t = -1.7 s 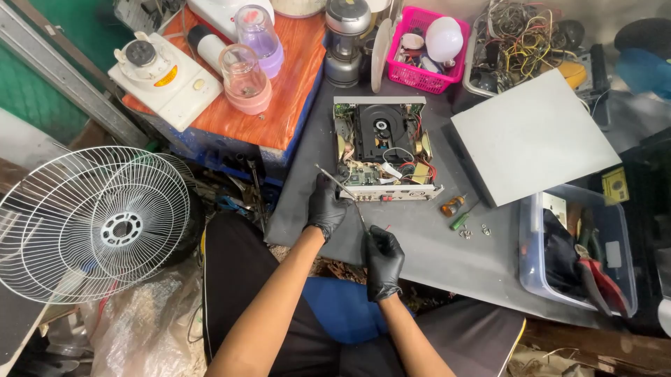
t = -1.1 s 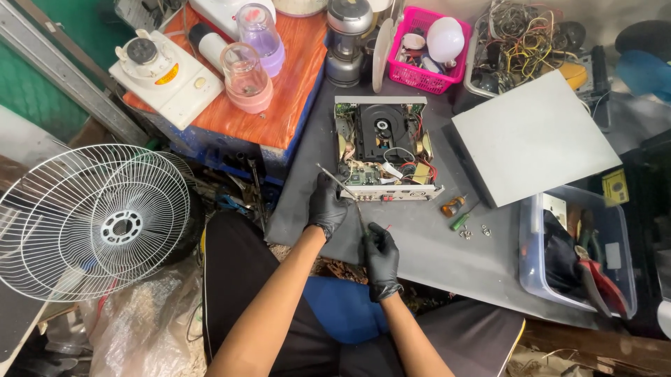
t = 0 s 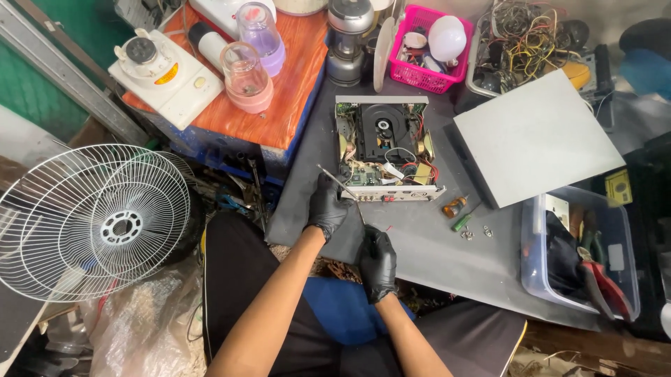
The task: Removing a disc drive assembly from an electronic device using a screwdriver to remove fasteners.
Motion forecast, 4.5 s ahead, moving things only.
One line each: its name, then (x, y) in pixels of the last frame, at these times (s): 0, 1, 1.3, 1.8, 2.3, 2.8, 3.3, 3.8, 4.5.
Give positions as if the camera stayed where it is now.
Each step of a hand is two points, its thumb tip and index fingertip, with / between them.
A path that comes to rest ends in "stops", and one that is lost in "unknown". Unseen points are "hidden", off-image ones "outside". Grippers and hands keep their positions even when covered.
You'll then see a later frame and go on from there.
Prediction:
right hand: (366, 236)/(365, 226) (364, 231)/(368, 226) (364, 237)/(364, 230) (367, 240)/(379, 218) (369, 231)/(363, 232) (367, 232)/(370, 226) (365, 233)/(369, 230) (366, 234)/(371, 227) (372, 236)/(378, 231)

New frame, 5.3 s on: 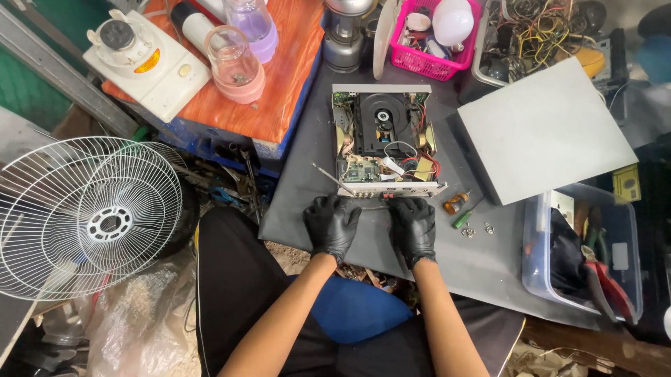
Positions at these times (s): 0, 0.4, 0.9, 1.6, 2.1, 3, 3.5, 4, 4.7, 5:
long dark green screwdriver: (385, 207) (384, 206) (397, 201) stops
left hand: (358, 212)/(346, 211) (353, 208)/(347, 209) (384, 229)/(378, 228) (447, 238)/(442, 229) (456, 254)/(459, 234) (397, 203)/(397, 180) (390, 193)/(392, 180) (389, 198)/(388, 184) (372, 196)/(373, 188) (338, 191)/(331, 179)
right hand: (392, 209)/(389, 203) (398, 210)/(393, 207) (410, 212)/(410, 210) (456, 232)/(453, 232) (475, 228)/(475, 226) (433, 201)/(453, 176) (433, 199)/(450, 177) (429, 197)/(442, 178) (422, 198)/(447, 180) (421, 195)/(440, 177)

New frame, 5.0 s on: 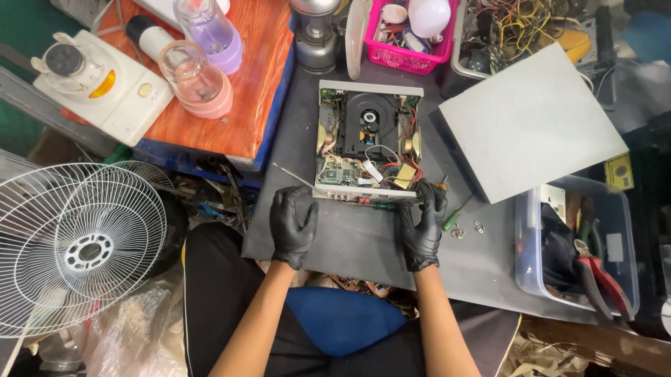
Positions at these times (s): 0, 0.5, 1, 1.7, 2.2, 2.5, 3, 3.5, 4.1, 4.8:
left hand: (316, 203)/(307, 192) (326, 199)/(315, 183) (323, 196)/(317, 183) (310, 195)/(311, 189) (310, 198)/(311, 188) (317, 197)/(316, 190) (320, 198)/(324, 187) (330, 201)/(329, 176) (317, 182)/(318, 173) (372, 209)/(377, 175)
right hand: (403, 200)/(421, 180) (400, 200)/(405, 185) (405, 202)/(413, 179) (320, 188)/(325, 192) (321, 193)/(322, 191) (357, 195)/(356, 184) (400, 197)/(409, 178) (402, 198)/(410, 179) (402, 197)/(410, 180) (428, 188)/(420, 173)

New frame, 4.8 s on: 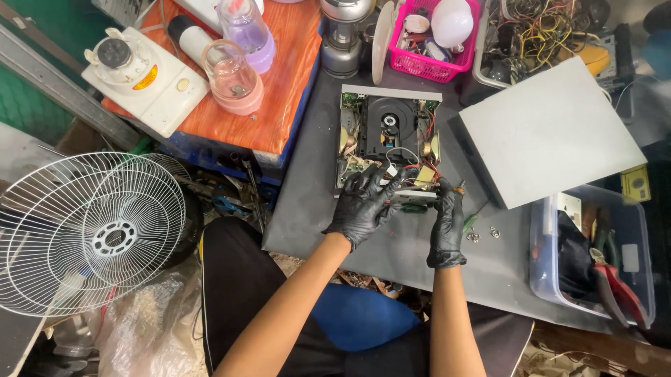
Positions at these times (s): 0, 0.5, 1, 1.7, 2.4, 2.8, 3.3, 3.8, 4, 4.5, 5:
long dark green screwdriver: (409, 208) (409, 208) (409, 208) (409, 208) (409, 208) (409, 208) (403, 213) (409, 220) (423, 224) (479, 216) (470, 196)
left hand: (393, 208)/(401, 175) (396, 220)/(404, 188) (388, 220)/(396, 185) (365, 198)/(355, 169) (371, 196)/(328, 167) (380, 228)/(382, 219) (391, 240)/(394, 226) (392, 231)/(390, 229) (392, 231)/(396, 227) (404, 225)/(410, 219) (432, 230)/(441, 222)
right hand: (451, 189)/(442, 175) (434, 192)/(449, 180) (430, 197)/(446, 181) (420, 196)/(444, 181) (443, 198)/(461, 186) (417, 220)/(409, 204) (410, 215)/(410, 206) (419, 228)/(417, 217) (438, 238)/(434, 227) (476, 226)/(474, 231) (456, 211)/(459, 213)

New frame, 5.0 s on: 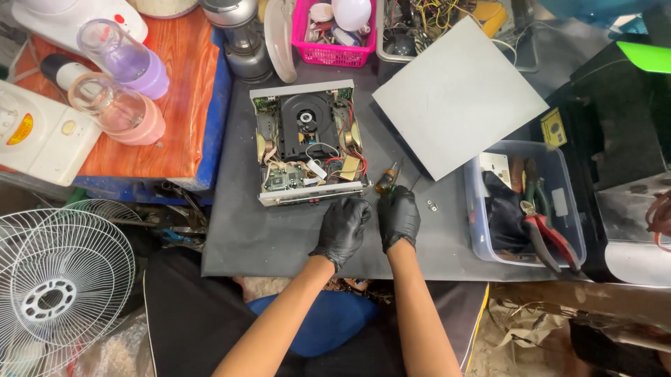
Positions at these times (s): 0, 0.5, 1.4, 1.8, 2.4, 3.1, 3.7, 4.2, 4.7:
open silver disc player: (308, 142) (308, 142) (308, 142) (308, 142) (308, 144) (303, 146) (298, 157) (292, 160) (286, 161)
left hand: (363, 221)/(365, 212) (364, 216)/(368, 206) (368, 206)/(366, 205) (347, 200)/(347, 199) (263, 196)/(253, 180) (271, 174)/(259, 175) (257, 184)/(252, 176) (238, 195)/(227, 194) (276, 213)/(213, 214)
right hand: (387, 196)/(392, 197) (376, 216)/(375, 208) (409, 190)/(411, 187) (400, 188)/(402, 180) (345, 172)/(365, 165) (354, 179)/(359, 180) (346, 178)/(351, 178) (328, 175)/(334, 178) (332, 173)/(338, 190)

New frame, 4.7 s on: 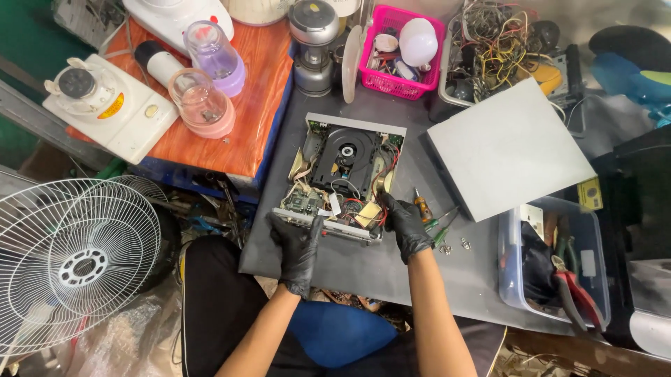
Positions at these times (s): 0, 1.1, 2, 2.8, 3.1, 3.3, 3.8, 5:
open silver disc player: (343, 176) (330, 177) (353, 182) (360, 185) (357, 180) (358, 182) (357, 180) (366, 175)
left hand: (324, 223)/(267, 213) (343, 220)/(326, 222) (343, 224)/(325, 217) (309, 192)/(306, 188) (353, 234)/(315, 182) (354, 243)/(333, 198) (322, 206)/(286, 190) (333, 201)/(316, 193)
right hand: (383, 194)/(384, 211) (387, 173)/(384, 179) (399, 191)/(407, 196) (392, 217)/(401, 223) (388, 219)/(400, 213) (412, 202)/(420, 204) (414, 194)/(414, 188) (387, 211)/(386, 212)

